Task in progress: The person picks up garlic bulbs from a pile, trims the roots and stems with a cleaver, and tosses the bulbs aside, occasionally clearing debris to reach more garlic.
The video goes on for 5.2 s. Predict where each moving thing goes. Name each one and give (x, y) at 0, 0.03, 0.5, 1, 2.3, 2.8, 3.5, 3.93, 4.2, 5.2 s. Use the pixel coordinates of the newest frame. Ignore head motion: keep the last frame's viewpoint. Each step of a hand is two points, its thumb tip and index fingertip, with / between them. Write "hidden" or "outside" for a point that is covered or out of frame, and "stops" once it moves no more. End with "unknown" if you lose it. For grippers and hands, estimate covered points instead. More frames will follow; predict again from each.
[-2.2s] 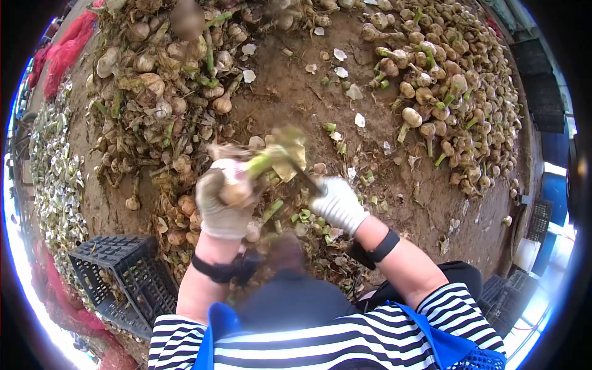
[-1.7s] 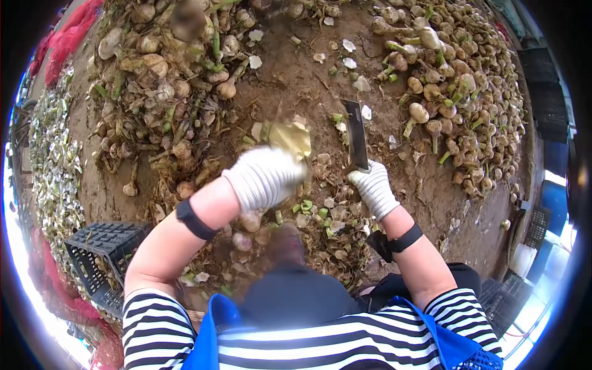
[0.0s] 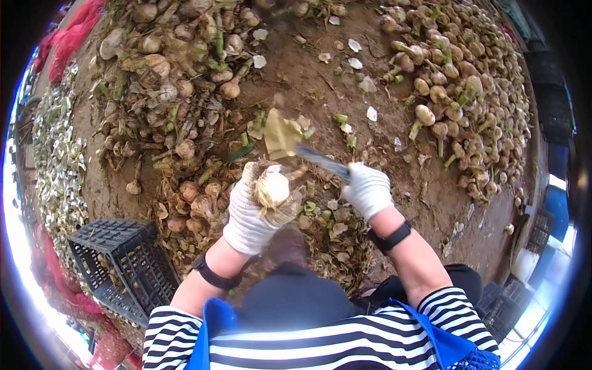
metal cleaver: (322, 162) (327, 161) (303, 137) (364, 138) (280, 200) (341, 150) (297, 168) (353, 159) (336, 141) (272, 184)
garlic bulb: (272, 188) (269, 183) (246, 156) (300, 114) hidden hidden hidden hidden hidden hidden
garlic bulb: hidden hidden hidden hidden (281, 173) (271, 179) (276, 192) hidden hidden hidden
left hand: (283, 181)/(276, 157) (278, 177)/(270, 154) (264, 159)/(257, 141) (311, 142)/(323, 124) (258, 150)/(283, 152) (288, 190)/(274, 156) (271, 188)/(278, 160) (251, 147)/(242, 128) (230, 138)/(210, 107) (284, 155)/(282, 142)
right hand: (345, 184)/(347, 175) (350, 184)/(352, 176) (304, 191)/(303, 184) (347, 175)/(348, 175) (330, 205)/(332, 196) (358, 178)/(359, 172) (325, 200)/(329, 197) (347, 197)/(348, 186) (340, 177)/(339, 172) (319, 194)/(323, 184)

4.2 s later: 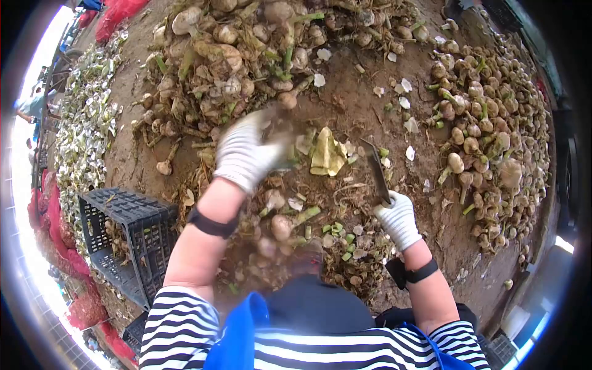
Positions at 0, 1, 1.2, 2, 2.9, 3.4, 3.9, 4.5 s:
metal cleaver: (377, 172) (318, 199) (369, 189) hidden (374, 177) (315, 203) (350, 189) (342, 200)
garlic bulb: hidden (335, 179) (334, 204) (528, 162) hidden hidden hidden hidden
garlic bulb: hidden hidden hidden hidden hidden (284, 175) (302, 215) (281, 181)
left hand: (292, 148)/(277, 113) (336, 175)/(334, 163) (354, 207)/(336, 168) (412, 176)/(404, 124) (223, 167)/(234, 148) (299, 201)/(290, 154) (328, 217)/(326, 189) (291, 191)/(299, 174)
right hand: (374, 206)/(373, 201) (358, 217)/(363, 209) (387, 214)/(389, 209) (363, 219)/(361, 213) (361, 217)/(361, 214) (351, 213)/(355, 212) (373, 212)/(373, 207) (351, 233)/(349, 234)

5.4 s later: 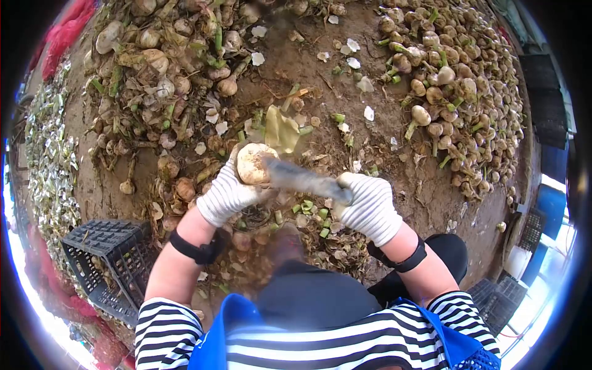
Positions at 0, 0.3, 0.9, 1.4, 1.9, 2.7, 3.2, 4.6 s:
metal cleaver: (303, 180) (271, 204) (352, 139) (345, 148) (339, 154) (291, 196) (299, 184) hidden
large garlic bulb: (256, 164) (273, 173) (245, 152) (336, 109) (411, 87) stops
garlic bulb: hidden hidden hidden hidden hidden (276, 169) (281, 197) hidden
left hand: (271, 190)/(260, 145) (249, 153)/(278, 154) (258, 176)/(257, 132) (327, 128)/(341, 95) (227, 207)/(221, 188) (296, 207)/(284, 155) (294, 198)/(291, 177) (110, 191)/(113, 189)
right hand: (341, 195)/(342, 192) (318, 209)/(322, 199) (340, 183)/(336, 181) (307, 220)/(308, 217) (329, 196)/(330, 192) (335, 205)/(338, 194) (330, 198)/(335, 192) (385, 104)/(386, 109)

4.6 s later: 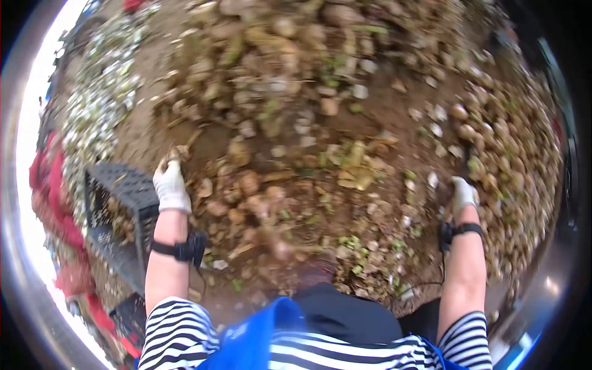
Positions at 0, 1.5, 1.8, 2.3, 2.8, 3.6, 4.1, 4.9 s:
metal cleaver: hidden (358, 217) (348, 229) (371, 208) (405, 198) (416, 209) (364, 217) (398, 216)
garlic bulb: hidden (311, 180) (329, 197) (332, 237) (322, 189) (515, 135) hidden hidden
garlic bulb: hidden hidden hidden hidden hidden hidden (344, 181) (367, 209)
left hand: (173, 150)/(175, 149) (343, 215)/(327, 160) (357, 237)/(355, 187) (367, 259)/(370, 222) (339, 188)/(347, 179) (314, 152)/(343, 144) (351, 196)/(350, 169) (378, 220)/(376, 194)
right hand: (449, 176)/(447, 181) (387, 237)/(388, 235) (383, 248)/(387, 240) (389, 242)/(390, 234) (387, 238)/(384, 235) (397, 241)/(397, 238) (391, 240)/(394, 237) (401, 242)/(405, 238)

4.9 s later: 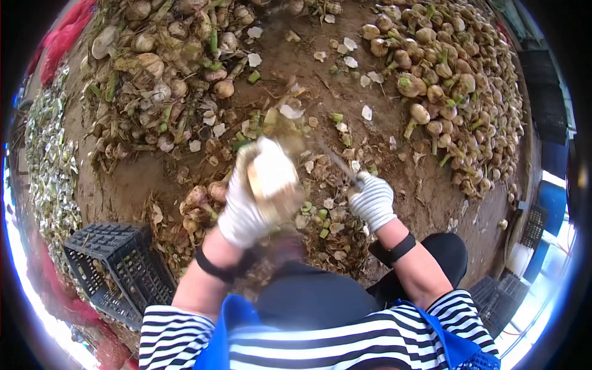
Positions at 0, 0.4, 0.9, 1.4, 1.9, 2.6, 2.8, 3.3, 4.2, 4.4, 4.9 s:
metal cleaver: (339, 164) (317, 140) (363, 147) (349, 146) (345, 176) (277, 206) (295, 209) (327, 151) (347, 151) (334, 149) (276, 206)
garlic bulb: (272, 173) (264, 162) (460, 46) hidden hidden hidden hidden hidden hidden hidden hidden
small garlic bulb: (242, 189) (242, 189) (242, 189) (242, 189) (270, 166) (288, 179) (293, 186) (245, 157) hidden hidden hidden
garlic bulb: hidden hidden hidden hidden hidden hidden hidden hidden (223, 194) (236, 173) (279, 180)
left hand: (280, 181)/(272, 153) (265, 162)/(277, 150) (302, 146)/(309, 110) (250, 184)/(229, 165) (259, 175)/(255, 157) (271, 172)/(288, 171) (300, 207)/(303, 184) (262, 165)/(256, 147) (210, 192)/(235, 184) (230, 189)/(231, 172) (282, 178)/(288, 167)
right hand: (352, 189)/(357, 183) (318, 190)/(312, 186) (349, 191)/(349, 188) (341, 188)/(341, 185) (343, 192)/(344, 189) (322, 212)/(327, 201) (328, 210)/(331, 199) (316, 196)/(311, 195) (338, 193)/(337, 191) (343, 192)/(337, 185) (320, 217)/(326, 205)

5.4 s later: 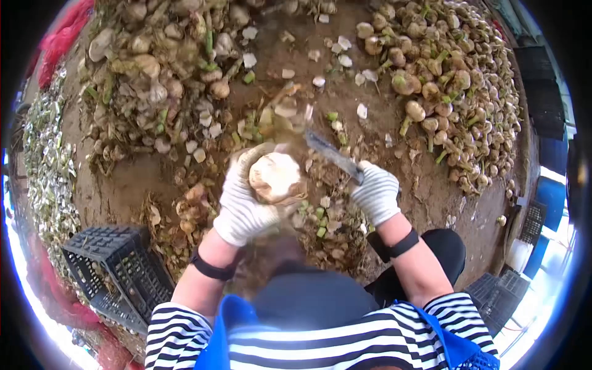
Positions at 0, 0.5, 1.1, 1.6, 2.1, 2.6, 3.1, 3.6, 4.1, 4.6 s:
metal cleaver: (331, 154) (310, 177) (346, 150) (285, 192) (274, 207) (333, 145) (305, 202) (339, 143) (272, 196) (246, 206)
garlic bulb: (275, 177) (250, 159) hidden hidden hidden hidden hidden hidden hidden hidden
garlic bulb: hidden hidden (202, 195) (248, 169) (264, 186) (228, 168) (268, 132) hidden hidden hidden
garlic bulb: hidden hidden hidden hidden hidden hidden hidden (186, 206) (236, 170) (255, 181)
left hand: (289, 194)/(274, 146) (236, 155)/(256, 148) (214, 203)/(188, 191) (260, 186)/(240, 148) (292, 208)/(281, 189) (213, 168)/(226, 144) (292, 135)/(300, 118) (191, 209)/(176, 204) (252, 189)/(237, 153) (253, 174)/(265, 165)
right hand: (358, 177)/(357, 170) (310, 212)/(309, 211) (332, 190)/(335, 187) (326, 202)/(329, 193) (307, 207)/(313, 196) (338, 185)/(335, 183) (301, 225)/(304, 227) (328, 184)/(331, 180) (310, 207)/(315, 195) (295, 211)/(298, 198)

